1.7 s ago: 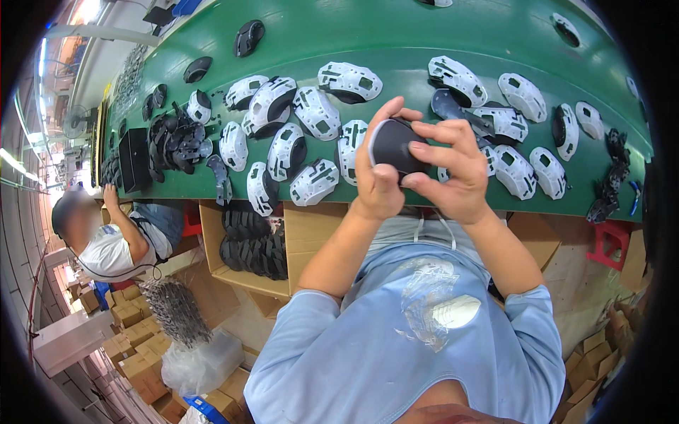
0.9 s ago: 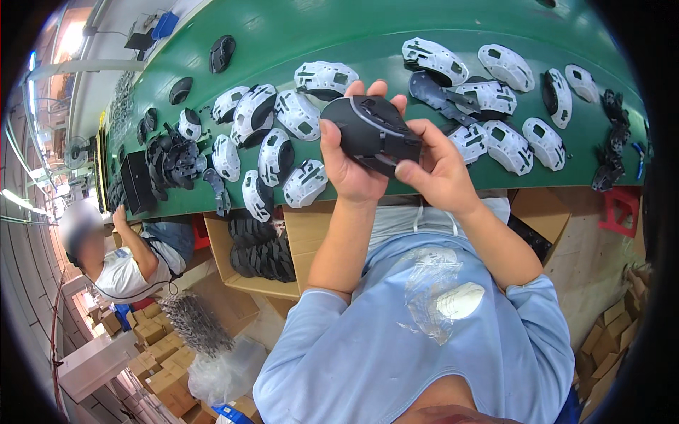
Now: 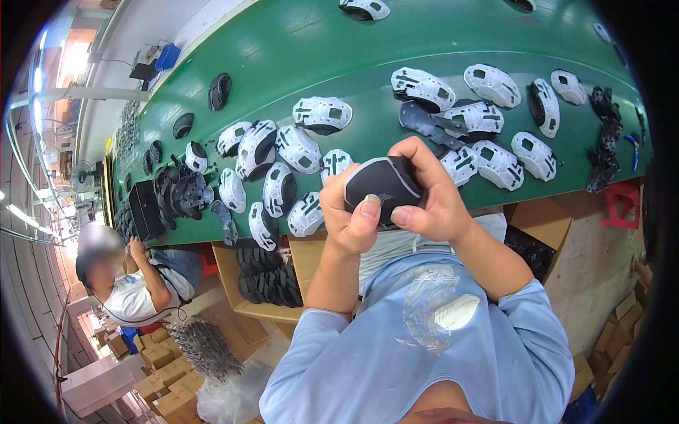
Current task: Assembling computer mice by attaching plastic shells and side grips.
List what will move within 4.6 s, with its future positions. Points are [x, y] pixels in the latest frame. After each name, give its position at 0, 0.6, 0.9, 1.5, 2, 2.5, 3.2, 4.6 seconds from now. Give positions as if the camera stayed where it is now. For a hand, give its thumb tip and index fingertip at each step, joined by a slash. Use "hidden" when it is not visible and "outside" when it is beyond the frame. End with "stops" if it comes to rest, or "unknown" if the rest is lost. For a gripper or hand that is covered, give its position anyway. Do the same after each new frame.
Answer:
black mouse shell assembly: [382, 189] [379, 168] [405, 178] [408, 183] [295, 48] [266, 64] stops
white mouse shell: [364, 8] [364, 8] [364, 8] [364, 8] [364, 8] outside outside [375, 144]
black mouse top cover: [426, 123] [426, 123] [426, 123] [426, 123] [412, 117] [427, 104] [507, 116] [411, 133]
left hand: [373, 197]/[384, 175] [370, 163]/[373, 161] [402, 183]/[393, 162] [407, 191]/[399, 178] [294, 18]/[288, 27] [357, 36]/[340, 9] [375, 29]/[343, 18] [325, 157]/[375, 93]
right hand: [395, 212]/[389, 161] [388, 187]/[384, 145] [405, 189]/[408, 152] [411, 190]/[416, 178] [434, 140]/[436, 118] [445, 113]/[439, 102] [523, 107]/[493, 77] [409, 165]/[416, 115]

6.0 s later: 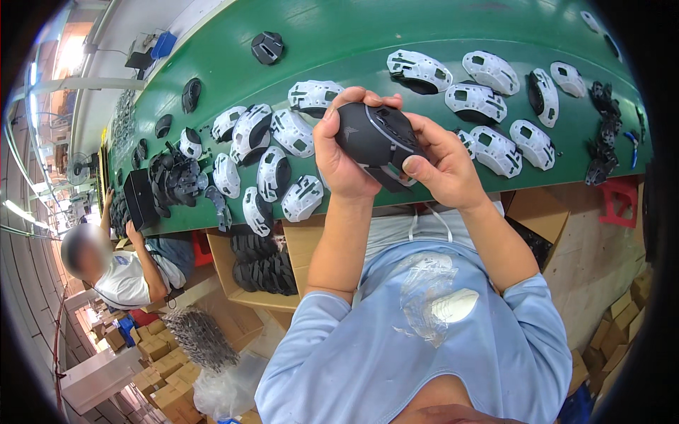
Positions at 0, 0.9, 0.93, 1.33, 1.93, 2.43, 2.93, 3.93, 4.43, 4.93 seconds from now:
white mouse shell: [377, 143] [387, 142] [388, 142] [396, 137] [470, 143] [360, 124] [365, 118] [363, 111] [376, 117] [404, 125]
black mouse top cover: [376, 134] [389, 137] [389, 137] [396, 135] [468, 134] [364, 113] [367, 104] [366, 100] [378, 104] [400, 107]
black side grip: hidden hidden hidden hidden [613, 153] hidden hidden [587, 151] [573, 173] [537, 164]
left hand: [328, 114]/[360, 89] [373, 130]/[382, 135] [374, 132]/[381, 137] [374, 127]/[377, 118] [426, 75]/[464, 78] [337, 80]/[369, 76] [324, 76]/[354, 80] [327, 67]/[364, 71] [324, 71]/[368, 75] [337, 81]/[390, 80]
right hand: [403, 166]/[391, 116] [392, 159]/[388, 111] [392, 159]/[388, 113] [394, 161]/[396, 119] [484, 113]/[495, 79] [565, 149]/[577, 142] [581, 163]/[587, 152] [572, 176]/[583, 161] [562, 190]/[568, 182] [542, 176]/[548, 166]

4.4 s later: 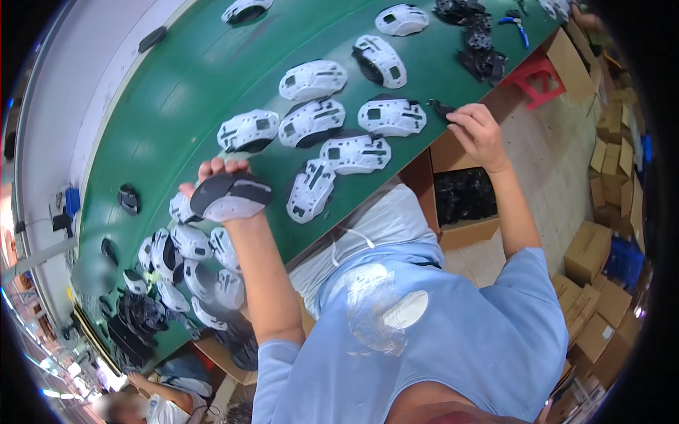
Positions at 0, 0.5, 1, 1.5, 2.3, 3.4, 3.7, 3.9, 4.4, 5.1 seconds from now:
white mouse shell: [231, 204] [266, 186] [257, 190] [259, 191] [254, 213] [266, 206] [260, 208] [263, 208] [261, 211] [227, 200]
black mouse top cover: [228, 190] [253, 173] [247, 185] [247, 184] [237, 200] [245, 184] hidden hidden hidden [222, 195]
black side grip: [442, 110] [370, 160] [216, 250] [205, 242] [194, 249] [208, 227] [210, 224] [208, 227] [200, 239] [177, 247]
left hand: [175, 191]/[201, 178] [183, 200]/[215, 173] [186, 225]/[212, 192] [218, 231]/[211, 199] [211, 239]/[195, 222] [199, 222]/[220, 200] [189, 238]/[204, 207] [190, 241]/[208, 209] [201, 250]/[207, 224] [166, 217]/[189, 186]
right hand: [449, 128]/[449, 117] [403, 148]/[398, 137] [259, 216]/[248, 201] [253, 213]/[242, 190] [252, 226]/[240, 207] [240, 207]/[237, 195] [250, 206]/[237, 185] [249, 205]/[246, 183] [248, 199]/[239, 192] [240, 221]/[215, 221]

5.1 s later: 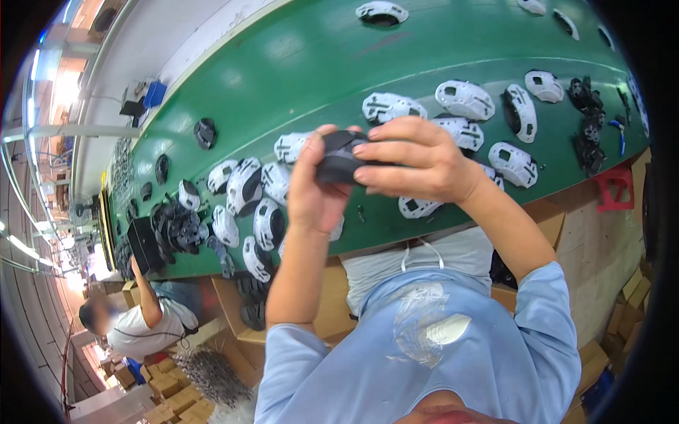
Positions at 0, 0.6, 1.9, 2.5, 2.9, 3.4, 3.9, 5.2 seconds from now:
white mouse shell: [344, 157] [282, 97] stops
black mouse top cover: [342, 151] [282, 96] stops
white mouse shell: [382, 13] [382, 13] [385, 30] [403, 145] [372, 174] [369, 179] [377, 189] [377, 185]
black side grip: hidden hidden [579, 138] [416, 148] [415, 164] [402, 181] [417, 183] [391, 152]
left hand: [300, 139]/[335, 124] [339, 26]/[318, 7] [403, 49]/[365, 39] [384, 145]/[395, 107] [367, 148]/[379, 133] [375, 161]/[359, 148] [368, 171]/[355, 158] [331, 173]/[361, 149]
right hand: [383, 181]/[369, 169] [496, 195]/[498, 187] [578, 135]/[583, 114] [446, 151]/[446, 136] [444, 169]/[438, 148] [407, 195]/[411, 166] [419, 204]/[427, 166] [398, 176]/[398, 160]

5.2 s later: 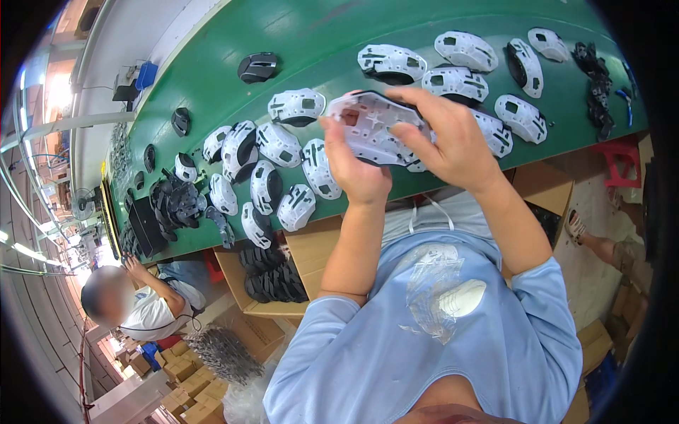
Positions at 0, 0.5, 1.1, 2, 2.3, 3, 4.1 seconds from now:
white mouse shell: [377, 129] [368, 137] [332, 162] [337, 170] [363, 174] [353, 119] [365, 132]
black side grip: [390, 98] [379, 109] [342, 168] [349, 190] [365, 197] hidden hidden
black mouse top cover: [221, 226] [221, 226] [221, 226] [221, 226] [215, 210] [339, 176] [422, 131]
left hand: [327, 122]/[359, 97] [327, 129]/[350, 101] [303, 163]/[328, 135] [237, 214]/[211, 223] [222, 212]/[216, 216] [328, 159]/[362, 147] [350, 131]/[366, 122]
right hand: [400, 123]/[398, 106] [396, 128]/[397, 112] [373, 176]/[365, 154] [336, 172]/[328, 145] [369, 175]/[361, 140] [375, 131]/[368, 102] [440, 106]/[427, 69]

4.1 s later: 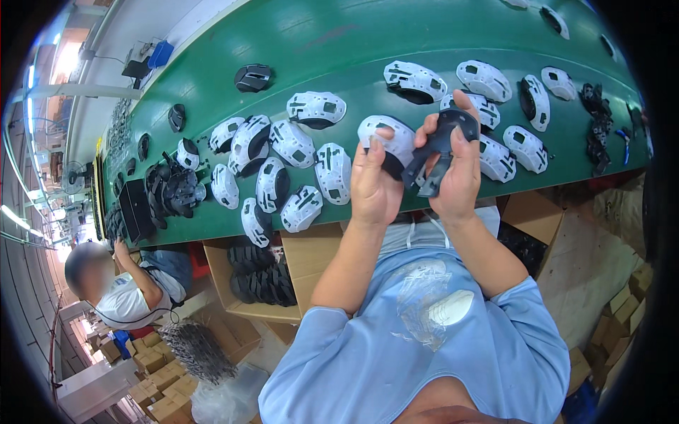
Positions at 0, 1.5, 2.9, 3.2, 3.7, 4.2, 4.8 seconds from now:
white mouse shell: [386, 143] [373, 148] [375, 142] [392, 152] [391, 170] [337, 38] [327, 34]
black mouse top cover: [441, 148] [378, 148] [373, 137] [394, 150] [392, 167] [337, 37] [327, 33]
left hand: [373, 140]/[387, 134] [380, 151]/[372, 107] [322, 130]/[348, 100] [364, 140]/[371, 138] [381, 169]/[375, 170] outside/[326, 5] [450, 187]/[432, 135]
right hand: [460, 128]/[450, 93] [396, 171]/[386, 138] [389, 171]/[399, 122] [398, 170]/[397, 132] [396, 188]/[396, 159] [512, 151]/[498, 131] [559, 139]/[548, 125]

